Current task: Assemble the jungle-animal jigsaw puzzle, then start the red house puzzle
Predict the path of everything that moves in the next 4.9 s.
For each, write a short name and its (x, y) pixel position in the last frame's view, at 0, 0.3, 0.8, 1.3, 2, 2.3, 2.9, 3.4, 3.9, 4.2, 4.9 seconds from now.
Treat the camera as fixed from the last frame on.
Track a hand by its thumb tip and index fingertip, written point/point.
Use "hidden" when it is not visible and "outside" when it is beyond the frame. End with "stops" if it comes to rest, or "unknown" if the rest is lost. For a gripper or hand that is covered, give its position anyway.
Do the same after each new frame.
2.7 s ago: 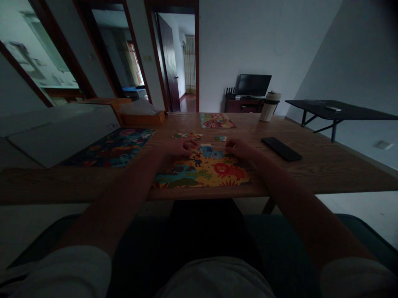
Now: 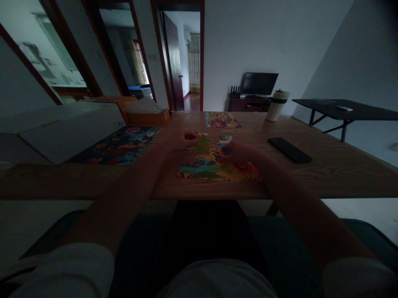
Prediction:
green jigsaw piece: (201, 144) (199, 144) (198, 146) (204, 146) (212, 146) (219, 139) (249, 138) (246, 141) (245, 142) stops
left hand: (198, 141)/(198, 141) (194, 141)/(195, 141) (190, 143)/(194, 143) unknown
right hand: (218, 160)/(220, 153) (222, 160)/(222, 152) (225, 158)/(225, 148) (223, 161)/(222, 153) (219, 146)/(215, 146) (220, 140)/(223, 141) (253, 137)/(252, 132) (248, 141)/(248, 134) (247, 142)/(247, 135) (247, 142)/(246, 136) (246, 143)/(244, 139)

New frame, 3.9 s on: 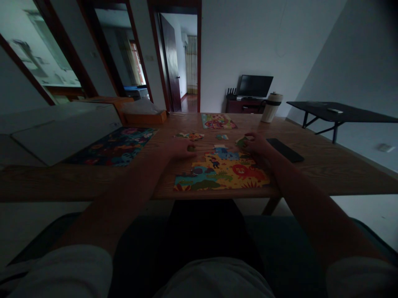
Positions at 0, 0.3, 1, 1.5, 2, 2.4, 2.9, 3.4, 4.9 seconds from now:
blue and yellow jigsaw piece: hidden (191, 141) (191, 143) (190, 145) (186, 160) (184, 167) stops
left hand: (196, 156)/(195, 150) (196, 146)/(195, 145) (191, 140)/(194, 137) (188, 143)/(193, 137) (184, 159)/(181, 155) (186, 168)/(183, 162) stops

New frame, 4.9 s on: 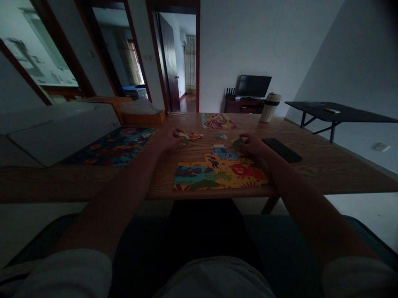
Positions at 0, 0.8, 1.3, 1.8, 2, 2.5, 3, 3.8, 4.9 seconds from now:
green patterned jigsaw piece: hidden hidden (187, 140) hidden hidden hidden hidden (172, 144) hidden
orange jigsaw piece: (193, 137) (193, 137) (193, 137) (193, 137) (193, 137) (191, 142) (190, 142) (197, 154) (198, 157)
multicolored jigsaw piece: hidden hidden hidden hidden hidden hidden hidden (181, 140) (187, 145)

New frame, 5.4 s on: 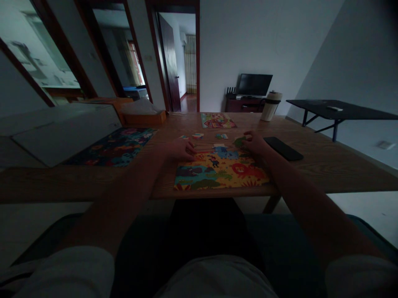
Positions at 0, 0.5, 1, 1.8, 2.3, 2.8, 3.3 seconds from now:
multicolored jigsaw piece: (187, 145) (187, 146) (189, 150) (186, 154) stops

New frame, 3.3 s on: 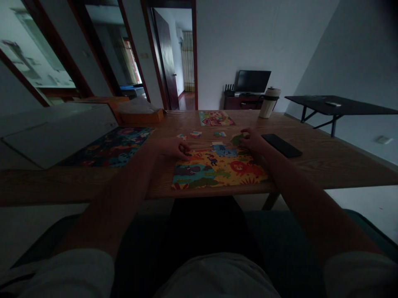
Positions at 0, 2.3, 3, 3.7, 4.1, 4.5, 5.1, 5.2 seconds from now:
green jigsaw piece: (236, 140) (238, 139) (238, 140) (232, 135) (225, 135) (194, 145) stops
right hand: (238, 141)/(239, 133) (241, 139)/(241, 132) (241, 139)/(240, 132) (235, 135)/(233, 126) (227, 135)/(226, 128) (199, 143)/(195, 137) (198, 147)/(196, 146) (197, 148)/(196, 146)

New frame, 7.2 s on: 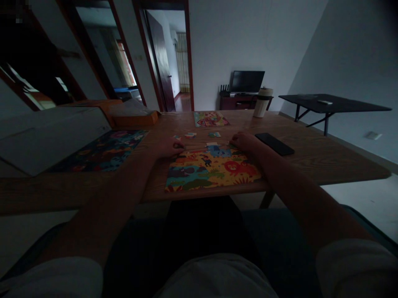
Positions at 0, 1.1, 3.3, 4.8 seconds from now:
pale blue and green jigsaw piece: (214, 134) (214, 134) (221, 133) (222, 144)
left hand: (183, 151)/(184, 150) (183, 151)/(184, 149) (175, 146)/(174, 147) unknown
right hand: (230, 141)/(232, 142) (235, 146)/(233, 144) (221, 136)/(220, 136) (226, 147)/(221, 146)

